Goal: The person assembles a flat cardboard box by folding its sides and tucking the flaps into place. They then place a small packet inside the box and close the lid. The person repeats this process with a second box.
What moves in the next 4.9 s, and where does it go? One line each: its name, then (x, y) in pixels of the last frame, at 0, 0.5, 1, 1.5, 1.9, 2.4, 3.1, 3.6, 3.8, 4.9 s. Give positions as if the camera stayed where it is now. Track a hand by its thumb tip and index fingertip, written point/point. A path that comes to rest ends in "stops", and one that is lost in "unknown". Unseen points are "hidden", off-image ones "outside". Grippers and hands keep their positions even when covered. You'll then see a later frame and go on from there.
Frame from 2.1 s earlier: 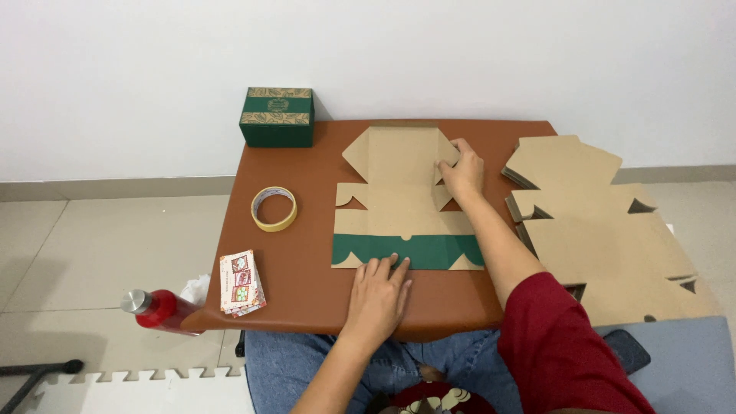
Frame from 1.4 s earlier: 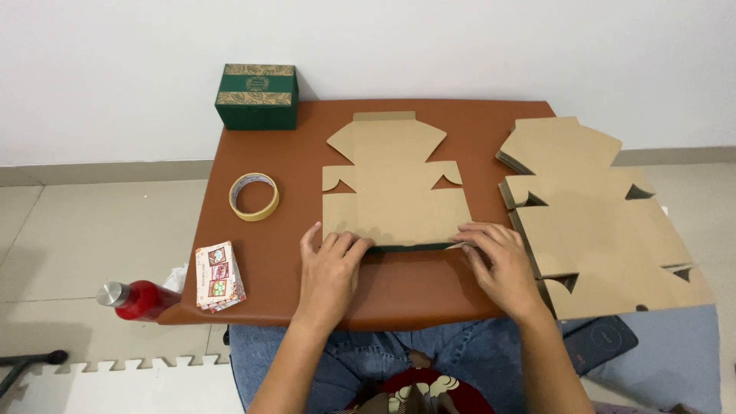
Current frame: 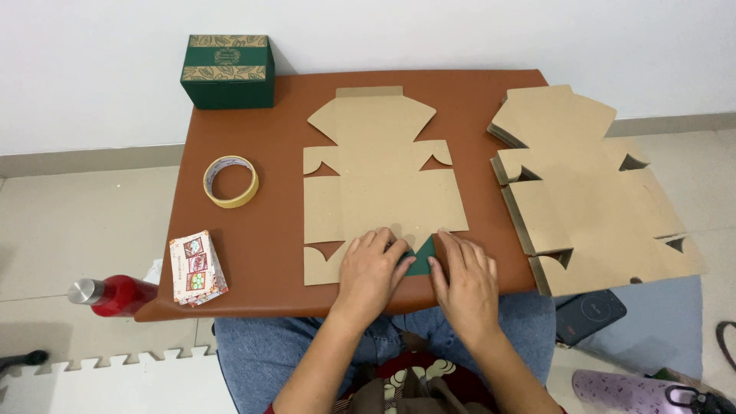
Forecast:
left hand: (413, 260)/(404, 254) (410, 257)/(406, 215) (415, 259)/(410, 235) (416, 259)/(410, 235) (416, 259)/(410, 235) (414, 259)/(408, 236) (412, 258)/(407, 235) (414, 257)/(408, 233) (414, 257)/(408, 233) (394, 316)/(363, 263)
right hand: (431, 259)/(438, 233) (431, 264)/(413, 256) (428, 211)/(413, 198) (414, 192)/(409, 167) (415, 177)/(405, 158) (402, 146)/(418, 124) (373, 107)/(394, 88) (384, 173)/(401, 140) (400, 211)/(406, 174) (419, 281)/(419, 240)

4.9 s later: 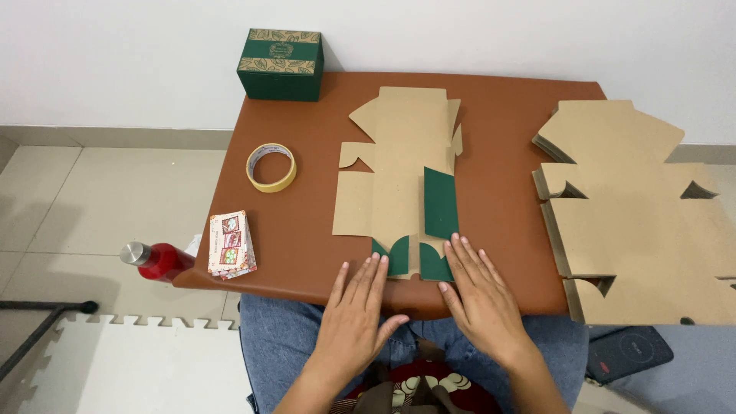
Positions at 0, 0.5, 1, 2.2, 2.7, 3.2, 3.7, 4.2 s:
green and brown cardboard box: (405, 186) (404, 187) (404, 185) (415, 184) (416, 182) (422, 182) (426, 181) (419, 203)
left hand: (410, 316)/(386, 259) (389, 262)/(390, 227) (389, 261)/(365, 238) (405, 201)/(395, 175) (403, 206)/(395, 170) (404, 187)/(393, 160) (406, 156)/(410, 131) (392, 184)/(392, 162)
right hand: (440, 286)/(445, 244) (442, 286)/(447, 244) (440, 285)/(446, 243) (441, 284)/(446, 243) (441, 284)/(445, 243) (440, 284)/(444, 243) (440, 283)/(443, 242) (469, 284)/(459, 263)

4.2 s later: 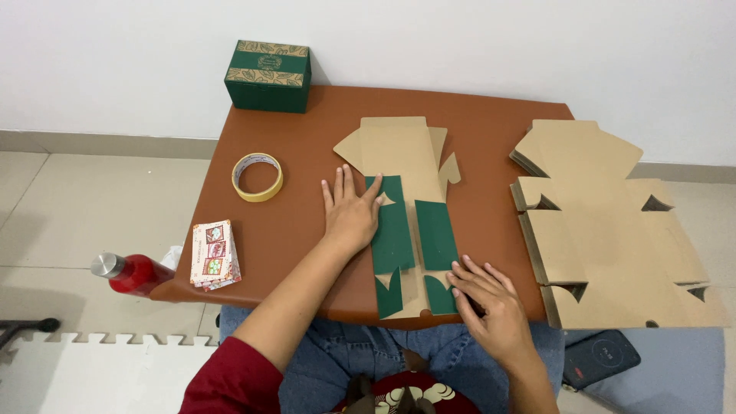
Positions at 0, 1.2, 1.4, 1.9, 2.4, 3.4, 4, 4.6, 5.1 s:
left hand: (380, 196)/(379, 175) (382, 162)/(369, 141) (364, 178)/(345, 165) (411, 258)/(412, 254) (395, 247)/(408, 259) (419, 279)/(434, 283) (373, 277)/(394, 249) (394, 321)/(388, 317) (392, 286)/(393, 284)
right hand: (456, 294)/(446, 274) (468, 294)/(466, 265) (505, 270)/(502, 249) (454, 331)/(465, 325) (446, 292)/(445, 286) (497, 273)/(481, 249) (484, 296)/(481, 284) (424, 277)/(425, 272) (418, 262)/(419, 264)

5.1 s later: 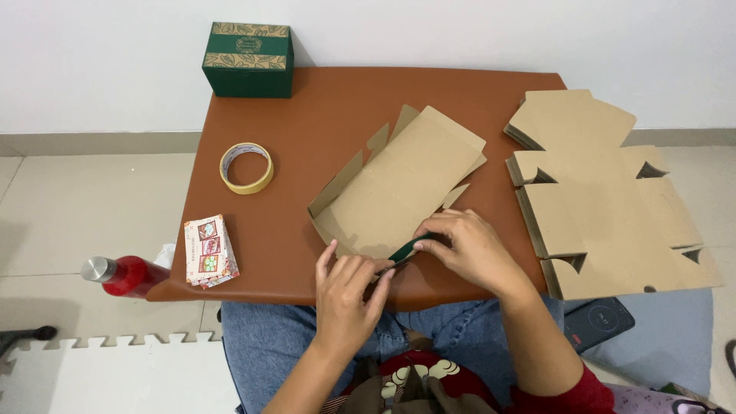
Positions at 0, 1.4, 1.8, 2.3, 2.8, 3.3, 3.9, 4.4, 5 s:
left hand: (389, 270)/(391, 267) (382, 249)/(379, 250) (384, 250)/(379, 250) (384, 249)/(379, 250) (391, 253)/(384, 258) (363, 267)/(372, 247) (373, 278)/(397, 264) (369, 220)/(368, 220) (376, 221)/(377, 223)
right hand: (414, 244)/(415, 245) (458, 220)/(443, 213) (434, 226)/(424, 222) (422, 232)/(412, 231) (416, 236)/(402, 242) (449, 222)/(430, 213) (409, 276)/(413, 250) (412, 253)/(402, 246) (410, 253)/(401, 248)

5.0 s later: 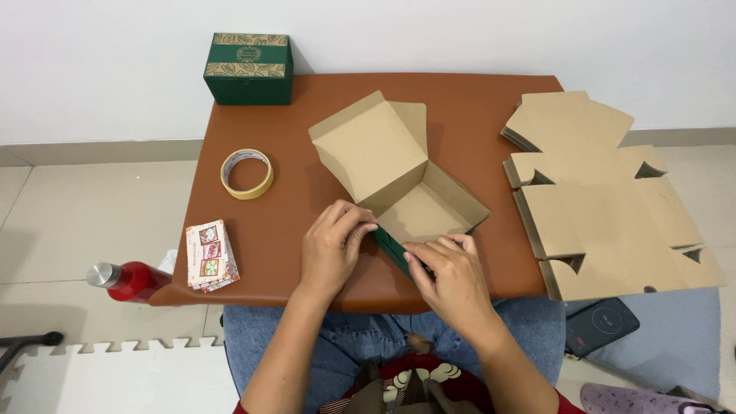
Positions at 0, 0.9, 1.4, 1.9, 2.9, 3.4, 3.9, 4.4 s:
green and brown cardboard box: (397, 185) (403, 186) (413, 188) stops
small printed packet: (208, 253) (208, 253) (208, 253) (208, 253) (208, 255) (214, 258) (225, 263) (211, 269)
stack of printed packets: (212, 256) (212, 256) (212, 256) (212, 256) (213, 259) (220, 260) (233, 263) (229, 267)
left hand: (375, 224)/(375, 227) (384, 232)/(392, 236) (375, 255)/(368, 255) (330, 270)/(324, 247) (227, 291)/(199, 267) (235, 297)/(205, 274) (256, 296)/(242, 280) (209, 299)/(200, 273)
right hand: (409, 256)/(399, 251) (393, 259)/(388, 249) (456, 263)/(449, 255) (410, 278)/(419, 253) (233, 276)/(219, 270) (243, 276)/(234, 273) (284, 258)/(271, 268) (264, 257)/(245, 264)

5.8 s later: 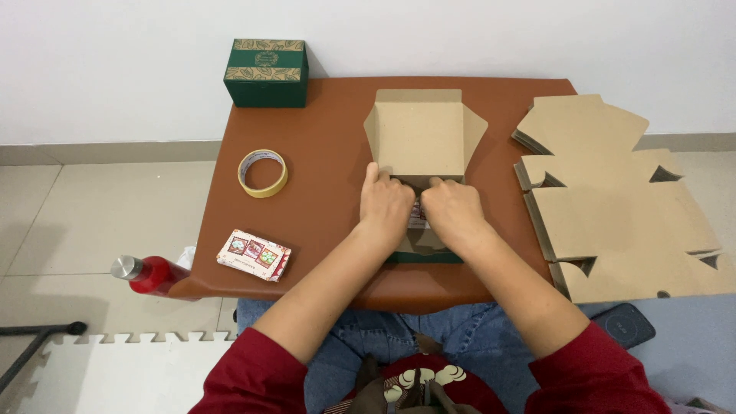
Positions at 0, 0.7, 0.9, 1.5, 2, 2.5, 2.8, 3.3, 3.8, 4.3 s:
green and brown cardboard box: (421, 179) (423, 185) (423, 182) (425, 216) (426, 217) (421, 217) stops
left hand: (391, 207)/(398, 205) (363, 137)/(361, 108) (355, 151)/(348, 109) (369, 211)/(380, 176) (371, 231)/(379, 193) (366, 241)/(376, 199) (363, 252)/(369, 206) (375, 249)/(380, 233) (378, 250)/(380, 240) (375, 253)/(378, 245)
right hand: (437, 202)/(435, 205) (483, 133)/(486, 113) (492, 145)/(497, 113) (488, 219)/(468, 189) (476, 235)/(466, 197) (468, 243)/(459, 202) (483, 247)/(479, 208) (462, 253)/(459, 243) (464, 258)/(457, 249) (460, 262)/(459, 242)

